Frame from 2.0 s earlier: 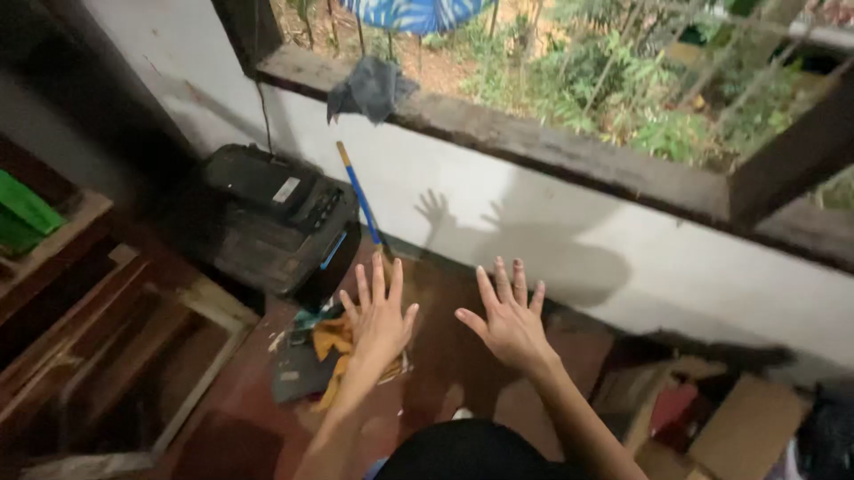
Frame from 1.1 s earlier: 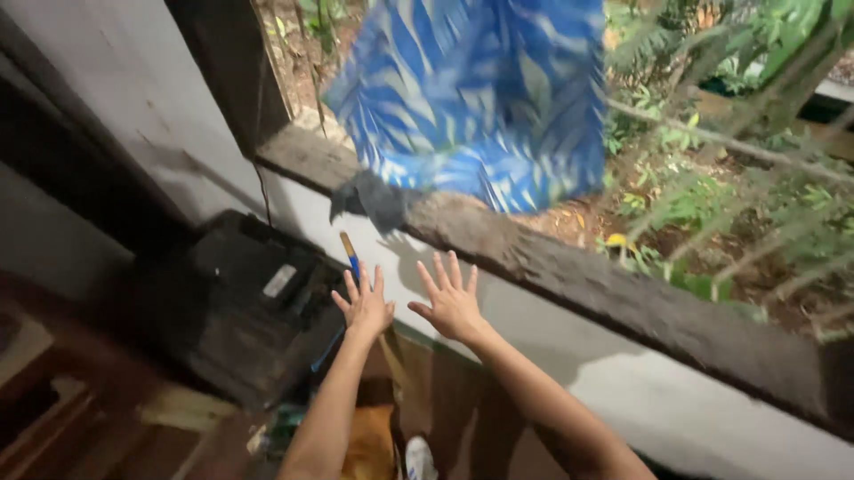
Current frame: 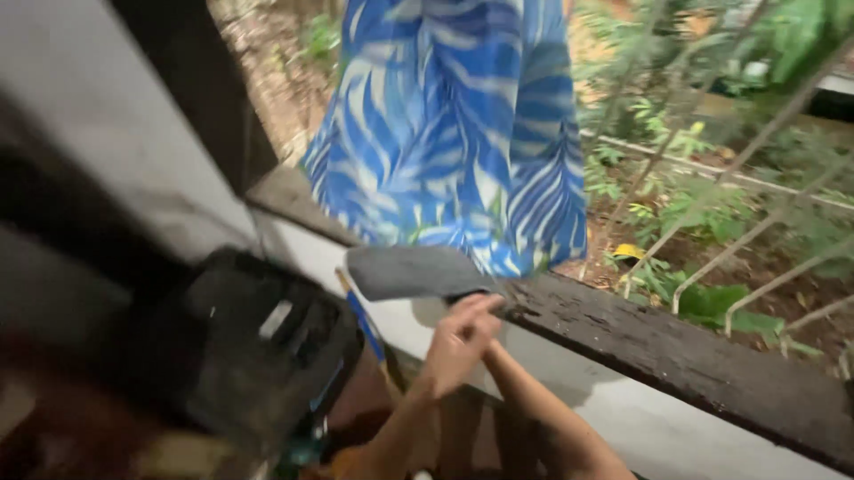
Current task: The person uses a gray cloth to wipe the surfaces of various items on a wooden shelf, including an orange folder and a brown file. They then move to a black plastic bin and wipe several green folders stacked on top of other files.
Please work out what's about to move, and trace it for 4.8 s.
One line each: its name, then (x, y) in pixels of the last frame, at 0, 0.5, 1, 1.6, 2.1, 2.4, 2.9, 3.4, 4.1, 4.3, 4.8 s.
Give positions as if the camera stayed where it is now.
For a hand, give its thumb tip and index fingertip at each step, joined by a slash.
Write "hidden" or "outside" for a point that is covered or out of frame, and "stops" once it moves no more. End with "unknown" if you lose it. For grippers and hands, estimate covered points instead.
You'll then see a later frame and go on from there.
gray cloth: (420, 273) (463, 412) (466, 475) outside outside outside (417, 452) outside outside outside outside
left hand: (495, 323)/(501, 300) (426, 415)/(403, 399) outside/(433, 479) outside outside outside (418, 456)/(397, 456) outside outside outside outside
right hand: (457, 306)/(464, 286) (483, 349)/(469, 336) (486, 448)/(454, 425) outside outside outside (438, 452)/(409, 427) outside/(353, 476) outside outside outside

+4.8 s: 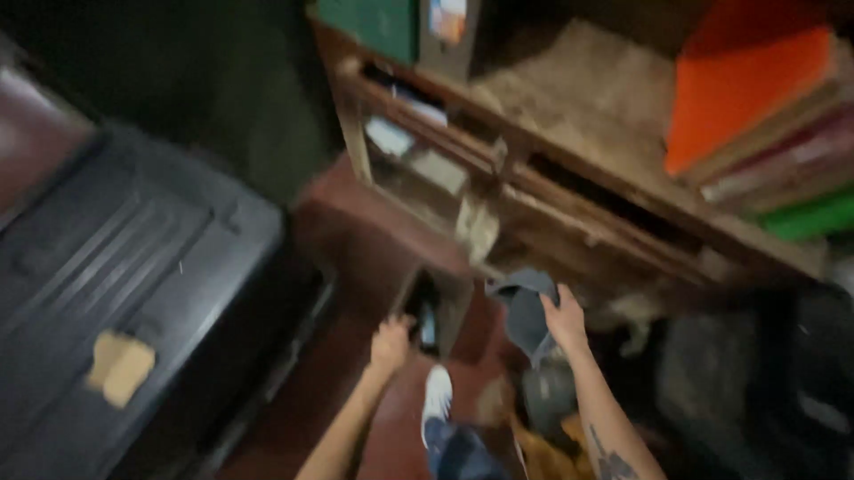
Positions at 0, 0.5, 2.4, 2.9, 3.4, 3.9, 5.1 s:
gray cloth: (526, 309) (490, 216) (471, 244) (481, 246) (470, 268) (467, 285) (445, 254)
wood-framed glass cabinet door: (580, 260) (585, 242) (590, 254) (589, 251) (592, 268) (591, 279) (569, 286)
left hand: (411, 339)/(412, 326) (443, 238)/(435, 229) (445, 233)/(465, 214) (464, 245)/(461, 224) (442, 268)/(445, 256) (449, 266)/(452, 241) (412, 243)/(414, 228)
right hand: (542, 293)/(558, 284) (499, 220)/(509, 211) (488, 244)/(493, 230) (500, 247)/(497, 236) (500, 270)/(497, 267) (491, 291)/(488, 287) (479, 280)/(484, 277)

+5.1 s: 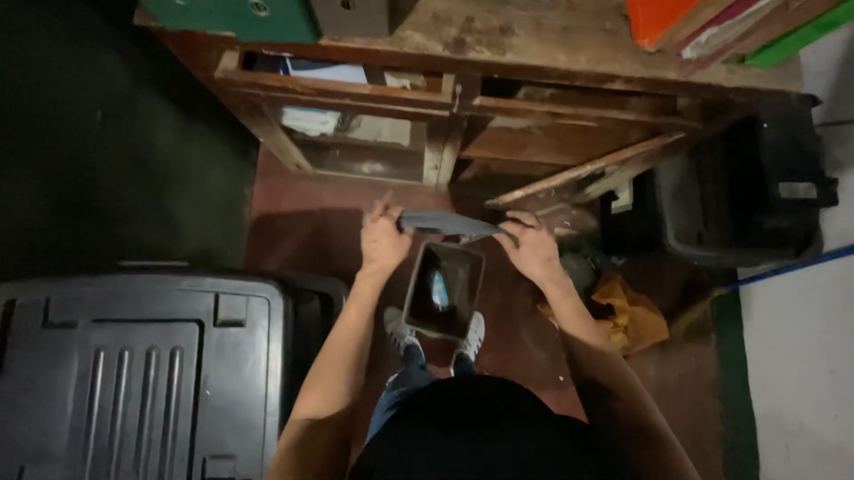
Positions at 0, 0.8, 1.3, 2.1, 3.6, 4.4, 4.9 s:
gray cloth: (448, 224) (428, 315) (470, 330) (484, 335) (418, 219) (361, 224) (340, 240)
left hand: (410, 229)/(403, 211) (393, 310)/(391, 290) (441, 321)/(442, 297) (466, 318)/(470, 293) (400, 209)/(379, 172) (342, 193)/(341, 197) (342, 206)/(337, 209)
right hand: (495, 236)/(497, 229) (465, 324)/(469, 317) (498, 332)/(498, 323) (499, 340)/(502, 330) (411, 159)/(413, 124) (366, 156)/(358, 110) (351, 168)/(353, 117)

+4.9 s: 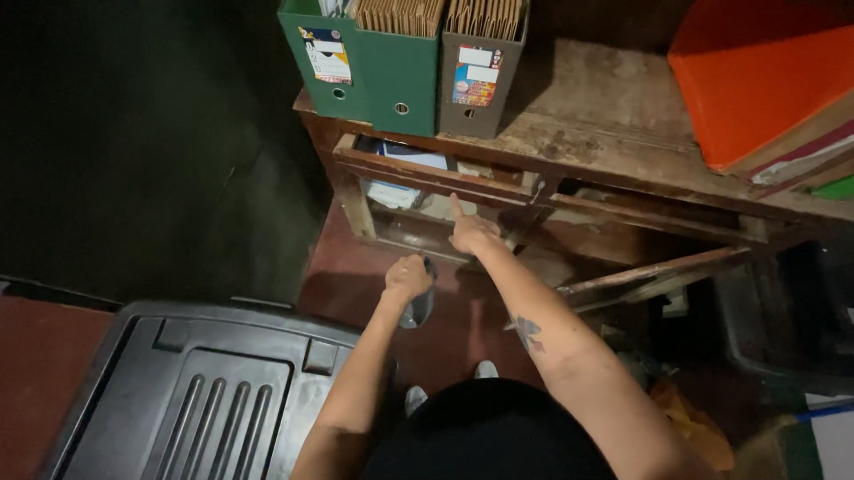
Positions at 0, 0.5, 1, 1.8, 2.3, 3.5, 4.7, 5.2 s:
gray cloth: (419, 301) (428, 302) (429, 302) (436, 263) (453, 290) (454, 286) (423, 247) (445, 249)
left hand: (428, 271)/(420, 274) (430, 273)/(425, 279) (437, 277)/(430, 279) (435, 252)/(434, 240) (442, 266)/(440, 258) (445, 255)/(442, 242) (417, 215)/(414, 204) (449, 198)/(449, 183)
right hand: (448, 239)/(455, 199) (450, 243)/(454, 203) (449, 245)/(453, 204) (460, 255)/(483, 232) (464, 267)/(487, 244) (481, 279)/(502, 258) (460, 241)/(485, 214) (462, 233)/(484, 196)

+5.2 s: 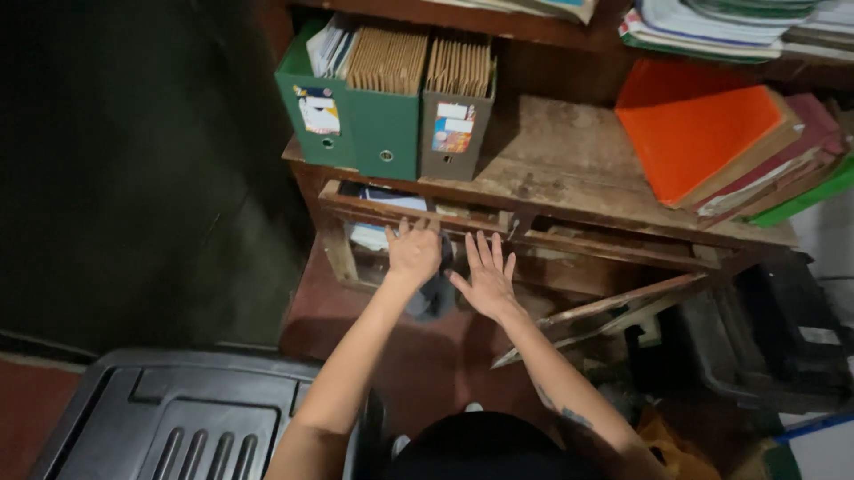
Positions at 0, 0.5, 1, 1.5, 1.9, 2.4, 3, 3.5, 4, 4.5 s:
gray cloth: (434, 287) (486, 267) (511, 257) (505, 281) (534, 241) (551, 240) (583, 236) (639, 232) (727, 236) (758, 186)
left hand: (436, 239)/(435, 225) (485, 223)/(488, 211) (486, 224)/(486, 217) (450, 206)/(446, 206) (511, 234)/(512, 236) (511, 217)/(504, 203) (511, 210)/(498, 180) (559, 198)/(552, 159) (622, 202)/(618, 166) (672, 216)/(672, 184)
right hand: (449, 271)/(467, 236) (504, 253)/(508, 243) (540, 237)/(546, 230) (544, 274)/(546, 275) (520, 249)/(528, 245) (548, 240)/(550, 234) (591, 241)/(591, 231) (640, 239)/(645, 229) (720, 233)/(736, 226) (739, 185)/(750, 187)

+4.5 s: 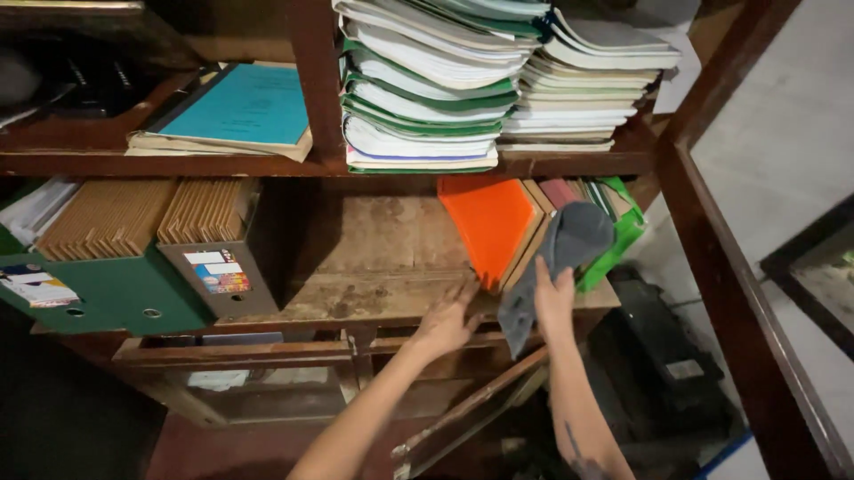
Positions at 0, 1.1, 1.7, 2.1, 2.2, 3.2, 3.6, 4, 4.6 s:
gray cloth: (560, 264) (532, 259) (546, 279) (554, 280) (554, 278) (547, 231) (546, 254) (510, 304) (560, 314)
orange folder: (490, 223) (483, 218) (487, 218) (482, 213) (477, 213) (392, 280) stops
brown file envelope: (531, 227) (531, 227) (531, 227) (531, 227) (531, 227) (531, 227) (531, 227) (476, 212) (516, 214)
left hand: (481, 318)/(478, 280) (525, 228)/(507, 217) (548, 215)/(518, 200) (529, 220)/(509, 207) (512, 226)/(500, 218) (374, 335)/(379, 360) (435, 297)/(436, 291) (530, 234)/(484, 207) (578, 262)/(555, 212)
right hand: (542, 268)/(558, 263) (515, 271)/(525, 247) (522, 281)/(533, 267) (535, 279)/(546, 269) (536, 278)/(547, 268) (525, 234)/(546, 222) (525, 257)/(540, 251) (515, 309)/(529, 292) (546, 320)/(551, 310)

